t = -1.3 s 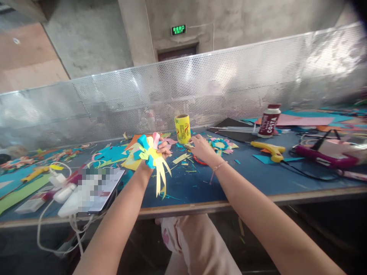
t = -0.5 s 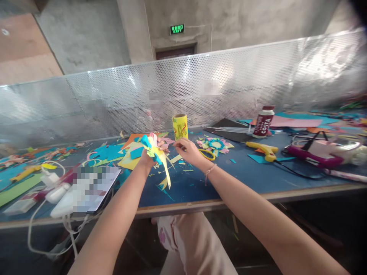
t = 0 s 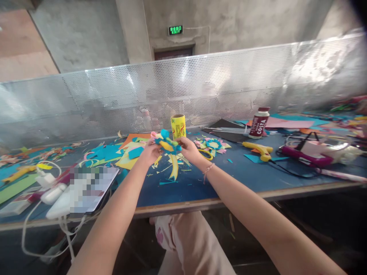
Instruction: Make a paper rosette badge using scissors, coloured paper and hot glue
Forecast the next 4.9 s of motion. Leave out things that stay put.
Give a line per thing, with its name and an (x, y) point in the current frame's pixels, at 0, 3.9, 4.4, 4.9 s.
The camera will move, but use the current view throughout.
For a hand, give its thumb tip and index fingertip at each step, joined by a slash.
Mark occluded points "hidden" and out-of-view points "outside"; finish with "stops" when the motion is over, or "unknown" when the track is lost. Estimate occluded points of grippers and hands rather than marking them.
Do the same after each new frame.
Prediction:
blue and yellow paper rosette: (167, 144) (171, 159) stops
pale yellow paper sheet: (128, 158) (128, 158) (127, 158) (123, 131)
left hand: (162, 144)/(159, 141) (156, 154)/(151, 150) (147, 154)/(146, 153) (127, 138)/(129, 140)
right hand: (175, 146)/(173, 145) (190, 146)/(188, 145) (192, 154)/(195, 149) unknown

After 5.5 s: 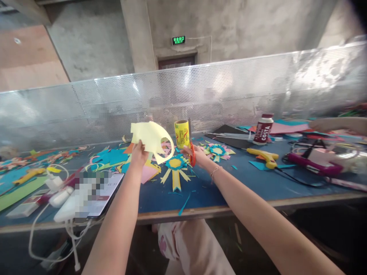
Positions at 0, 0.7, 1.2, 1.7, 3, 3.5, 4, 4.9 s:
red-handled scissors: (192, 151) (201, 146) (195, 152) (198, 147) (186, 159) stops
pale yellow paper sheet: (150, 137) (161, 144) (160, 147) (174, 149) hidden hidden (152, 147) (155, 145)
right hand: (182, 146)/(183, 150) (191, 138)/(188, 142) (181, 155)/(187, 152) (184, 147)/(191, 146) (176, 158)/(182, 156) (176, 159)/(184, 159) (176, 160)/(188, 162) (176, 159)/(186, 163)

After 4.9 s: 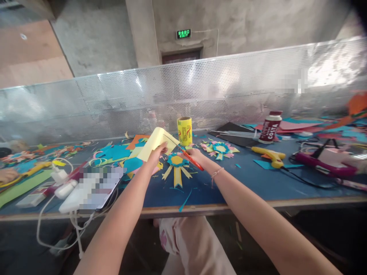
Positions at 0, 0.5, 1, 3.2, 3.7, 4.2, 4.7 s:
red-handled scissors: (190, 158) (190, 158) (189, 157) (198, 155) (199, 156) (201, 153) (202, 154)
pale yellow paper sheet: (157, 141) (159, 140) (163, 140) hidden (165, 144) (157, 146) (142, 156)
right hand: (177, 156)/(188, 160) (176, 155)/(190, 159) (176, 154)/(188, 160) (185, 158)/(195, 161) (185, 159)/(197, 160) (191, 150)/(198, 154) (200, 151)/(203, 152)

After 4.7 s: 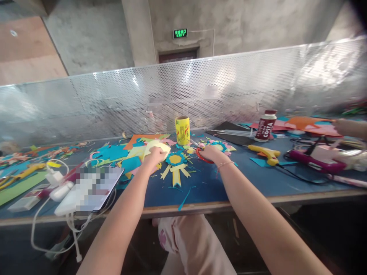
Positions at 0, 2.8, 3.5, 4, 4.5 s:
red-handled scissors: (201, 153) (203, 161) stops
yellow hot glue gun: (265, 152) (214, 134) (198, 150) stops
right hand: (198, 150)/(201, 151) (210, 142)/(217, 140) (202, 157)/(205, 152) stops

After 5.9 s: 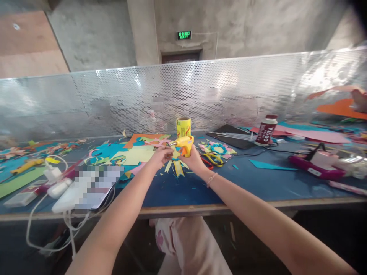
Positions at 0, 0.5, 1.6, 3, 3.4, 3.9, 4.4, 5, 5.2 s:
left hand: (175, 150)/(171, 149) (177, 152)/(173, 151) (179, 152)/(178, 150) stops

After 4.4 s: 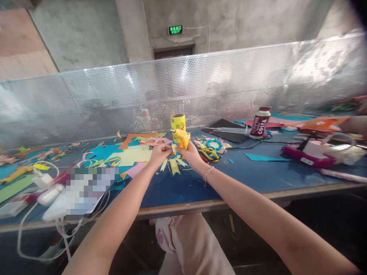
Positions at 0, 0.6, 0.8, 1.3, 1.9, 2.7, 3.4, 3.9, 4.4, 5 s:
small pale yellow paper strip: (174, 147) (174, 148) (174, 148) (175, 147) (176, 150) (176, 150) (176, 150) (169, 146) (165, 145) (165, 145)
left hand: (174, 149)/(172, 149) (174, 150)/(173, 150) (173, 150)/(173, 150) (172, 151)/(173, 150) (175, 152)/(176, 152) (175, 152)/(175, 151) (175, 153)/(175, 152) (169, 148)/(169, 148) (165, 148)/(165, 147) (164, 149)/(165, 148)
right hand: (175, 147)/(180, 145) (175, 148)/(179, 144) (175, 147)/(179, 144) (175, 147)/(180, 144) (175, 148)/(180, 144) (177, 147)/(181, 144) (176, 148)/(180, 144) (177, 145)/(183, 140) (182, 148)/(187, 144) (183, 148)/(187, 143)

